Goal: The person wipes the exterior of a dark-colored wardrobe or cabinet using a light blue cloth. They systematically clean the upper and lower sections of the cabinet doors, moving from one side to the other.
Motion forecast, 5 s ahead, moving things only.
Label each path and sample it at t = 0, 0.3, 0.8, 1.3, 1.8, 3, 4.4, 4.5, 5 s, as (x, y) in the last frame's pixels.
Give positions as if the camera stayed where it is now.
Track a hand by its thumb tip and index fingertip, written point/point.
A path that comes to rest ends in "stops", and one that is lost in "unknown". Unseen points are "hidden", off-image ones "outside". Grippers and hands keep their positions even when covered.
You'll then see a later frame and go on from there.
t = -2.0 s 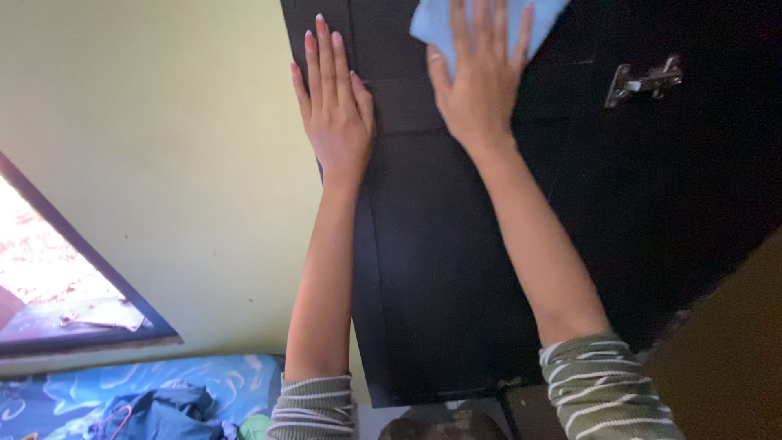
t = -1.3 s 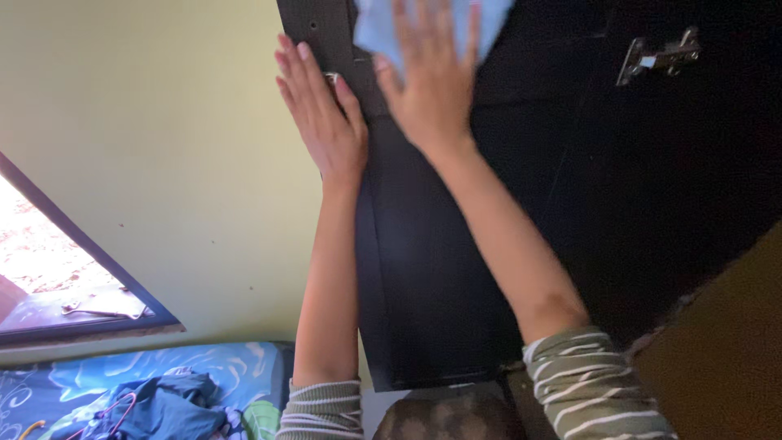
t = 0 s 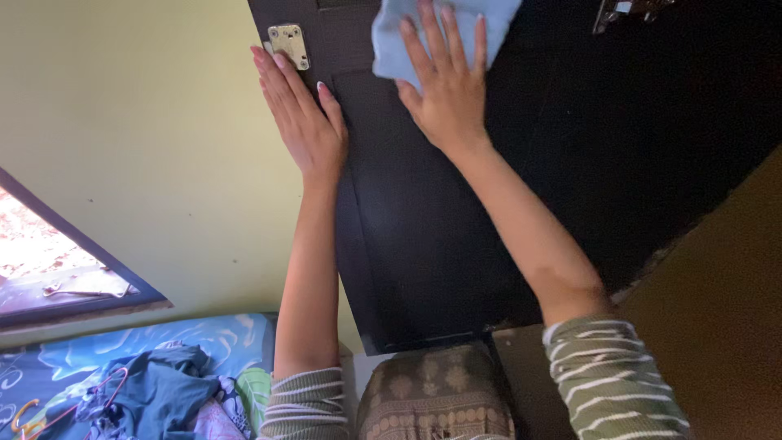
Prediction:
light blue cloth: (440, 31) (373, 42) (397, 29) (373, 69) (352, 113) (519, 73) (418, 143) (421, 125) (380, 171)
left hand: (319, 86)/(274, 54) (321, 89)/(275, 55) (318, 95)/(267, 71) (330, 152)/(296, 132) (332, 155)/(298, 134) (330, 157)/(302, 136) (339, 190)/(316, 172) (338, 190)/(315, 172) (345, 193)/(317, 175)
right hand: (403, 81)/(408, 29) (341, 97)/(340, 44) (357, 80)/(363, 23) (348, 121)/(342, 72) (331, 164)/(317, 123) (464, 109)/(493, 64) (389, 182)/(386, 145) (387, 168)/(390, 126) (361, 209)/(352, 178)

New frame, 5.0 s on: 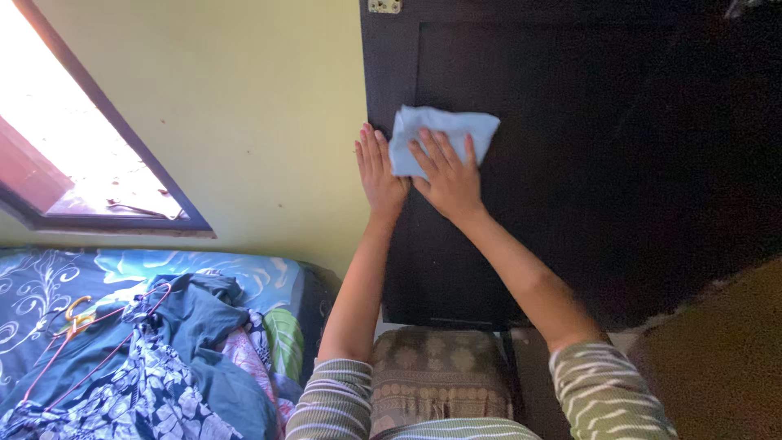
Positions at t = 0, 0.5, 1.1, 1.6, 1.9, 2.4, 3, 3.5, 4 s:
light blue cloth: (441, 139) (448, 105) (595, 130) (458, 180) (499, 154) (423, 120) (421, 119) (542, 109) (505, 148)
left hand: (400, 156)/(377, 132) (393, 158)/(375, 135) (392, 169)/(375, 148) (393, 187)/(379, 168) stops
right hand: (413, 175)/(412, 141) (410, 148)/(421, 106) (535, 152)/(573, 119) (435, 208)/(433, 176) (458, 183)/(468, 150) (392, 161)/(392, 123) (396, 163)/(390, 124) (488, 147)/(505, 105) (472, 184)/(474, 147)

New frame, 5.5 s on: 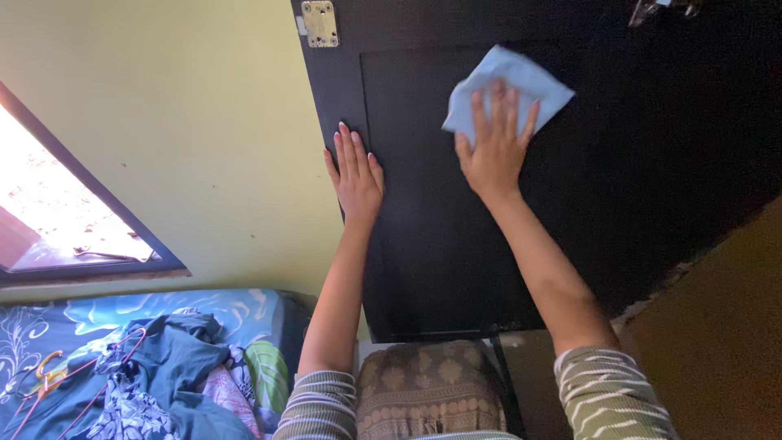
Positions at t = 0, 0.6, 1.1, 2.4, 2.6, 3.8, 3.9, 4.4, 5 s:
light blue cloth: (506, 95) (478, 70) (430, 93) (503, 156) (531, 132) (466, 209) (502, 205) (446, 182) (432, 191)
left hand: (369, 156)/(352, 134) (368, 155)/(353, 133) (373, 158)/(353, 135) (365, 159)/(343, 137) (365, 160)/(344, 137) (365, 179)/(351, 158) stops
right hand: (460, 134)/(478, 97) (428, 104)/(451, 64) (393, 134)/(400, 94) (460, 179)/(477, 149) (483, 155)/(507, 128) (443, 235)/(443, 207) (470, 228)/(479, 199) (421, 213)/(422, 183) (408, 222)/(408, 194)

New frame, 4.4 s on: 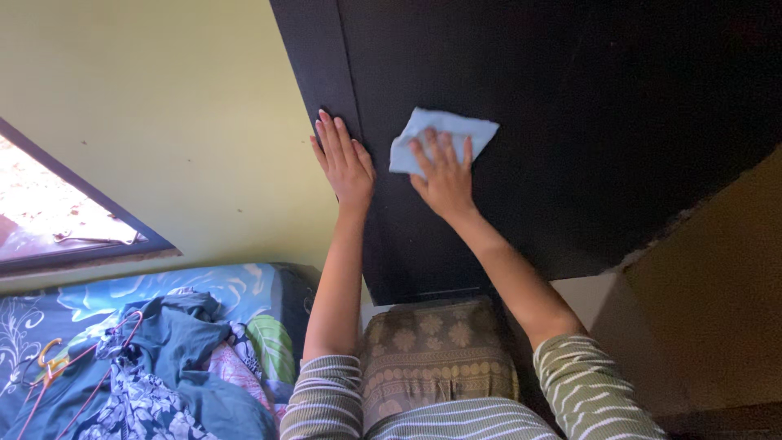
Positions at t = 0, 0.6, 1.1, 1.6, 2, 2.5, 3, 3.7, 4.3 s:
light blue cloth: (441, 139) (426, 151) (524, 153) (447, 195) (414, 179) (514, 143) (494, 97) (495, 143) (525, 114)
left hand: (352, 141)/(335, 118) (355, 145)/(337, 123) (356, 150)/(340, 129) (355, 152)/(341, 130) (355, 152)/(340, 129) (356, 150)/(340, 130) (359, 152)/(341, 132) (371, 181)/(353, 163) (386, 158)/(352, 125)
right hand: (416, 175)/(415, 142) (402, 185)/(400, 155) (477, 170)/(506, 144) (425, 220)/(423, 196) (394, 208)/(388, 181) (471, 167)/(488, 136) (450, 129)/(463, 95) (455, 180)/(466, 147) (492, 153)/(486, 106)

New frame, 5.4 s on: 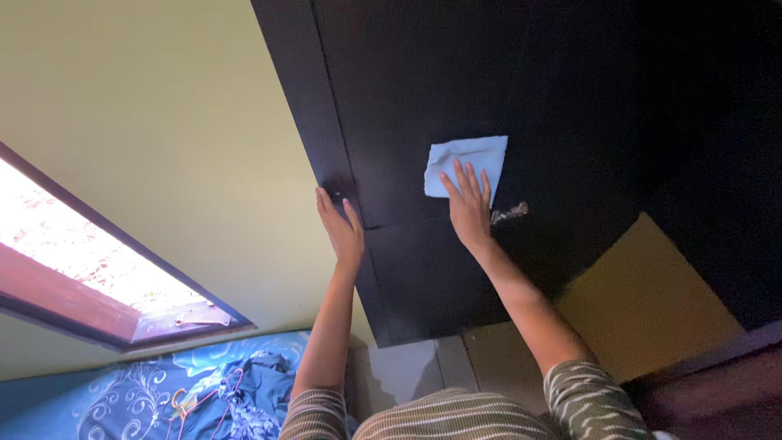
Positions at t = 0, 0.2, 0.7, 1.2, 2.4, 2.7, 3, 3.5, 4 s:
light blue cloth: (466, 166) (466, 169) (462, 180) (457, 196) (491, 271) (500, 270) (506, 278) (520, 304) (583, 346)
dark wardrobe door: (415, 165) (412, 164) (415, 186) (407, 193) (411, 210) (404, 207) (405, 211) (430, 229) (483, 275)
left hand: (347, 203)/(321, 189) (340, 196)/(313, 186) (339, 200)/(324, 195) (344, 219)/(326, 214) (387, 290)/(369, 287) (378, 287)/(355, 279) (374, 290)/(356, 279) (401, 303)/(384, 301) (472, 348)/(453, 338)
right hand: (452, 192)/(442, 174) (451, 194)/(442, 176) (447, 206)/(437, 189) (440, 219)/(430, 201) (484, 297)/(500, 275) (491, 305)/(504, 279) (499, 308)/(513, 284) (524, 318)/(534, 298) (580, 365)/(621, 347)

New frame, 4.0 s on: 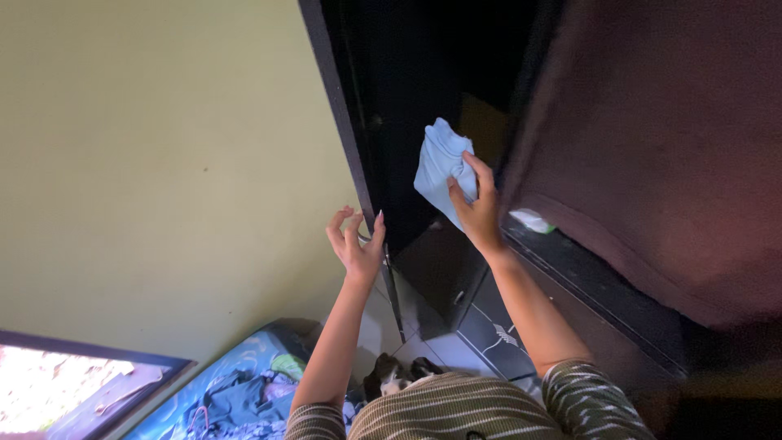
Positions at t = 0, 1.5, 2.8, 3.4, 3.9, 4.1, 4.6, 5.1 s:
light blue cloth: (445, 169) (550, 151) (425, 134) (392, 114) (391, 109) (390, 100) (392, 82) (417, 62)
dark wardrobe door: (357, 153) (430, 101) (445, 77) stops
left hand: (378, 217)/(360, 213) (467, 195)/(466, 167) (373, 158)/(363, 131) (346, 136)/(334, 108) (371, 97)/(373, 98) (371, 91)/(372, 94) (374, 80)/(374, 80) (371, 62)/(362, 39)
right hand: (449, 182)/(465, 155) (537, 184)/(559, 175) (410, 166)/(406, 134) (405, 123)/(414, 107) (399, 113)/(415, 97) (397, 114)/(417, 93) (402, 101)/(425, 82) (421, 88)/(422, 78)

